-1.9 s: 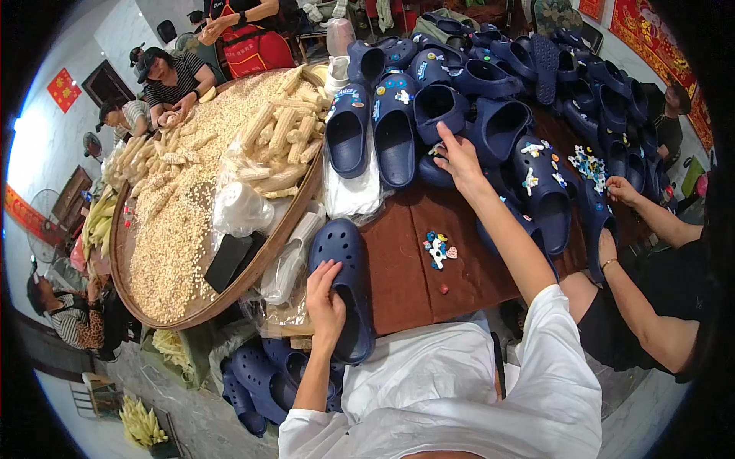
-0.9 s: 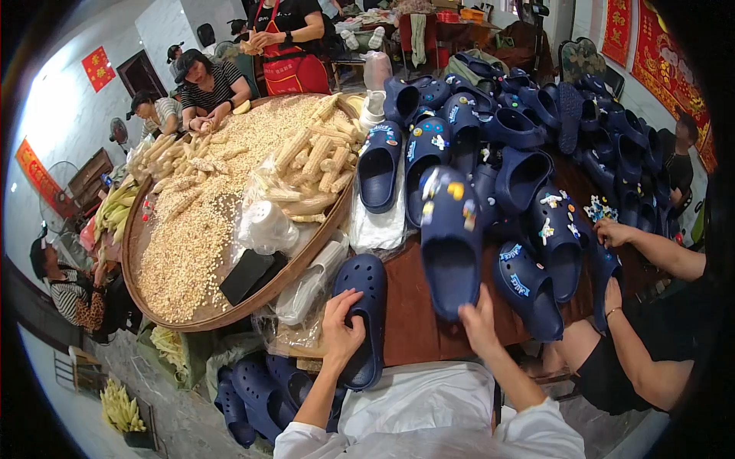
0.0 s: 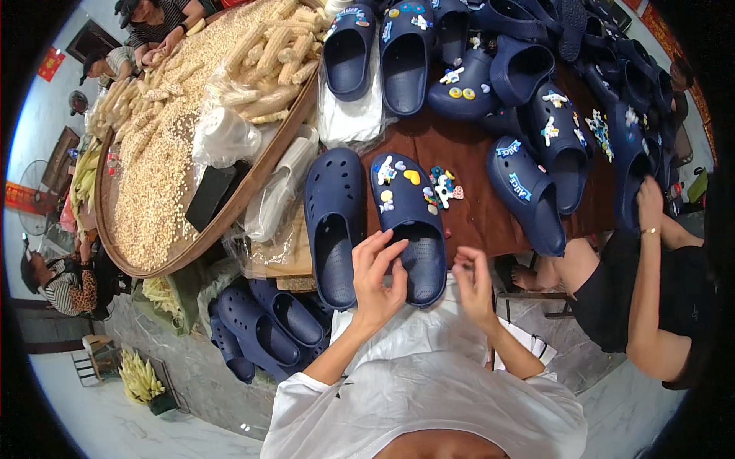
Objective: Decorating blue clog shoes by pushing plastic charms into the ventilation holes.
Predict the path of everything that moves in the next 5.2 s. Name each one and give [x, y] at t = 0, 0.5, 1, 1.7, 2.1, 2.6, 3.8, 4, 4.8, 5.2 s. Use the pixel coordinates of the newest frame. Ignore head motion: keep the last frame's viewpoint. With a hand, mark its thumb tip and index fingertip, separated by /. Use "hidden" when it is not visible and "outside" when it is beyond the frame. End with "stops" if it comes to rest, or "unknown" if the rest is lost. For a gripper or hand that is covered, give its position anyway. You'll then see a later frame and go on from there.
navy clog with blue flower charm: [629, 161] [629, 161] [629, 161] [629, 161] [629, 161] [629, 161] [515, 94] [489, 37] [474, 24] [469, 70]
left hand: [396, 259]/[404, 241] [423, 222]/[428, 216] [422, 219]/[428, 219] [412, 221]/[423, 220] [407, 219]/[422, 220] [413, 217]/[426, 222] [418, 219]/[420, 216] [418, 214]/[419, 212] [416, 209]/[430, 218] [419, 216]/[421, 210]
right hand: [452, 267]/[460, 250] [423, 205]/[440, 198] [429, 206]/[438, 199] [447, 202]/[442, 203] [449, 205]/[443, 193] [452, 203]/[439, 185] [466, 175]/[477, 157] [480, 122]/[483, 101] [469, 76]/[460, 58] [417, 202]/[429, 191]

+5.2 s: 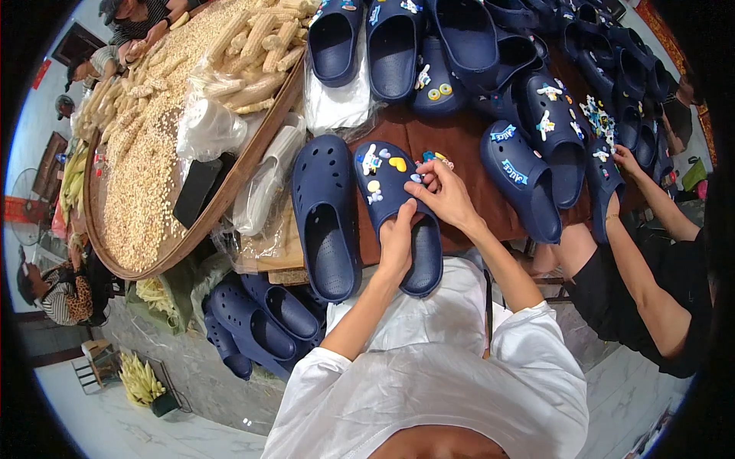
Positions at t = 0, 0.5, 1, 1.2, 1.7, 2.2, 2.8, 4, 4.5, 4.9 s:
left hand: [411, 200]/[413, 194] [410, 200]/[410, 195] [412, 201]/[413, 195] [413, 200]/[413, 194] [413, 203]/[414, 194] [409, 195]/[421, 192] [396, 242]/[396, 227] [377, 193]/[376, 186] [365, 191]/[366, 186] [397, 182]/[400, 169]
right hand: [409, 186]/[421, 175] [417, 178]/[419, 174] [427, 170]/[425, 168] [430, 165]/[430, 166] [410, 169]/[423, 171] [441, 160]/[442, 160] [455, 180]/[454, 175] [411, 179]/[408, 179] [417, 176]/[412, 180] [403, 186]/[402, 167]

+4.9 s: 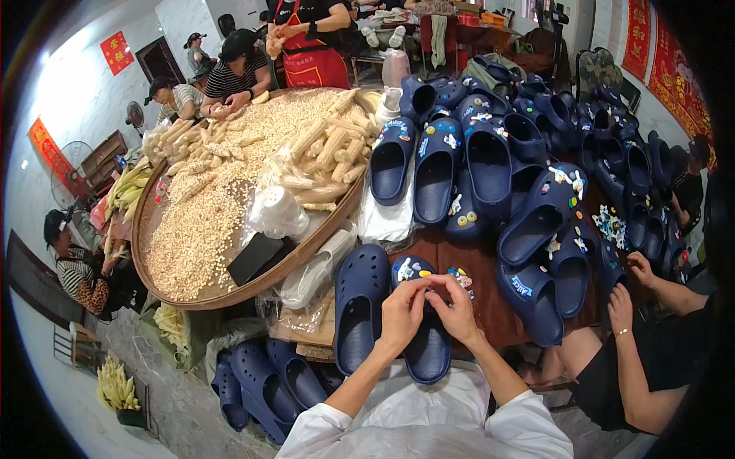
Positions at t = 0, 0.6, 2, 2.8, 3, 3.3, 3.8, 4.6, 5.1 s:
left hand: [423, 289]/[427, 280] [420, 296]/[407, 280] [397, 286]/[401, 280] [416, 283]/[421, 272] [446, 281]/[450, 272] [453, 279]/[455, 272] [411, 275]/[404, 260] stops
right hand: [428, 294]/[429, 278] [446, 275]/[451, 268] [425, 270]/[433, 272] [468, 267]/[466, 266] [467, 273]/[466, 271] [470, 269]/[470, 266] [418, 268]/[417, 257] [417, 272]/[423, 261] [417, 275]/[424, 267]

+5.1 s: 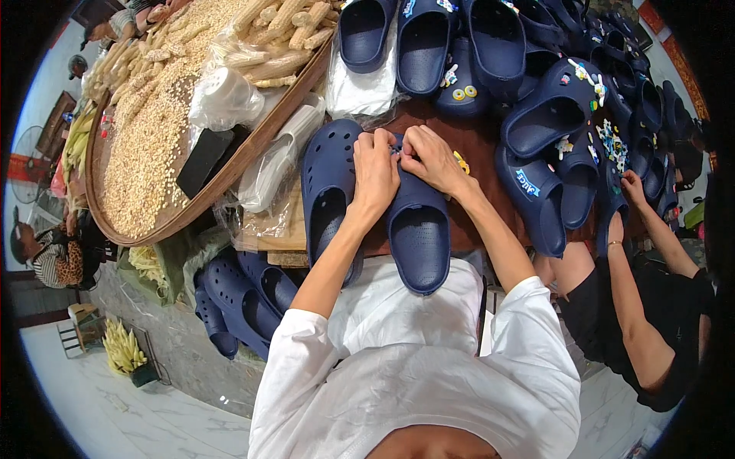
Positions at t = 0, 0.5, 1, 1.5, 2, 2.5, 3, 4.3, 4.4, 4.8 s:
plain navy clog: [330, 189] [330, 189] [330, 189] [330, 189] [330, 189] [322, 200] [236, 293] [217, 318] [212, 318] [209, 322]
navy clog: [416, 211] [417, 211] [417, 211] [417, 213] [408, 212] [408, 212] [411, 211] [414, 205] [400, 203] [339, 198]
white and blue cartoon charm: hidden hidden hidden [411, 145] [452, 168] stops
left hand: [391, 155]/[390, 138] [394, 158]/[390, 139] [390, 156]/[389, 141] [398, 157]/[395, 133] [350, 233]/[344, 218] [358, 197]/[345, 194] [239, 322]/[231, 314] [219, 338]/[206, 346] [216, 333]/[200, 337] [290, 258]/[285, 245]
right hand: [403, 157]/[411, 147] [437, 148]/[442, 144] [402, 149]/[398, 141] [419, 150]/[417, 143] [464, 174]/[467, 161] [450, 224]/[460, 204] [452, 221]/[461, 200] [449, 225]/[454, 208] [434, 221]/[438, 201] [360, 227]/[375, 197]

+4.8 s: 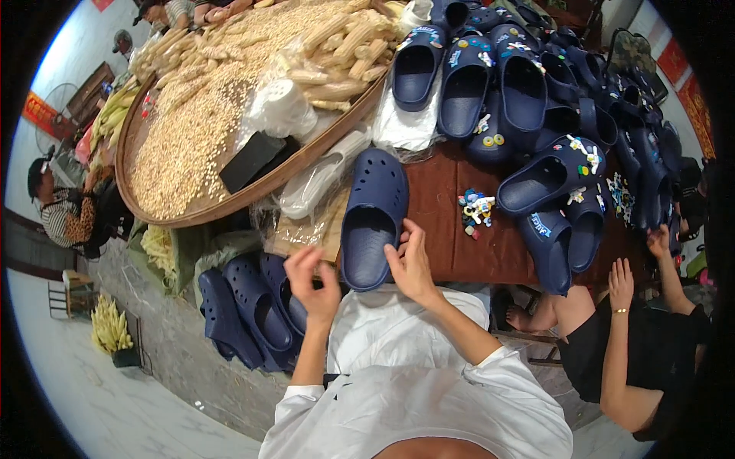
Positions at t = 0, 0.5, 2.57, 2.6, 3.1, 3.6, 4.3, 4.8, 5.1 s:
navy clog: [373, 218] [373, 210] [369, 204] [369, 204] [369, 204] [369, 204] [371, 216] [346, 227] [266, 283]
navy clog with yellow ring charms: [490, 131] [490, 131] [488, 133] [488, 133] [477, 161] [422, 194] [457, 223] [448, 226] [423, 221]
left hand: [321, 264]/[320, 250] [396, 259]/[388, 232] [473, 137]/[469, 147] [474, 138]/[470, 147] [461, 160]/[460, 176] [372, 187]/[366, 185] [354, 212]/[348, 190] [308, 257]/[312, 219] [247, 309]/[232, 288]
right hand: [389, 247]/[405, 223] [446, 207]/[454, 189] [523, 140]/[505, 147] [527, 137]/[507, 146] [514, 135]/[495, 142] [480, 169]/[482, 156] [476, 252]/[473, 236] [460, 243]/[458, 228] [434, 233]/[432, 227]

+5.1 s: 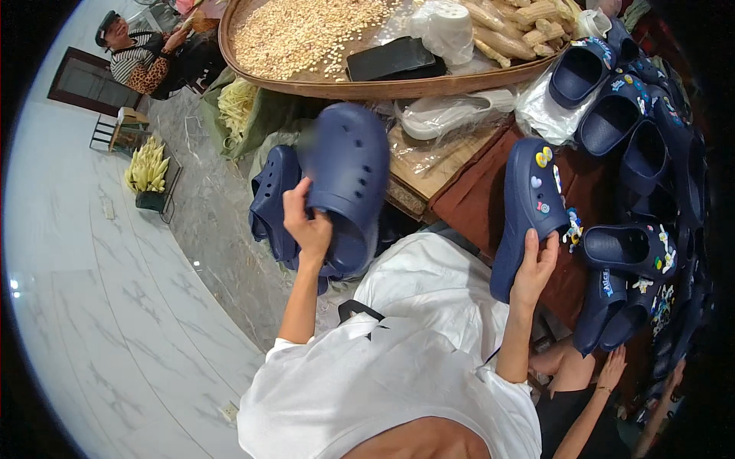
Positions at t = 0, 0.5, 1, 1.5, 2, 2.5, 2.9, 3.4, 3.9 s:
navy clog: [347, 186] [346, 194] [340, 195] [343, 205] [345, 199] [359, 195] stops
navy clog with yellow ring charms: [531, 212] [525, 206] [516, 210] [516, 214] [517, 214] [504, 212] [499, 211] [505, 210] [506, 211]
left hand: [313, 202]/[310, 175] [324, 195]/[319, 176] [323, 192]/[313, 175] [321, 199]/[316, 183] [324, 208]/[313, 186] [468, 192]/[468, 179] [497, 185]/[483, 180] [500, 180]/[497, 179] [502, 181]/[496, 180]
right hand: [535, 230]/[534, 224] [512, 225]/[520, 221] [534, 229]/[543, 220] [533, 228]/[546, 217] [533, 228]/[546, 216] [527, 230]/[533, 227] [531, 197]/[532, 208] [540, 199]/[543, 207] [551, 207]/[540, 208]

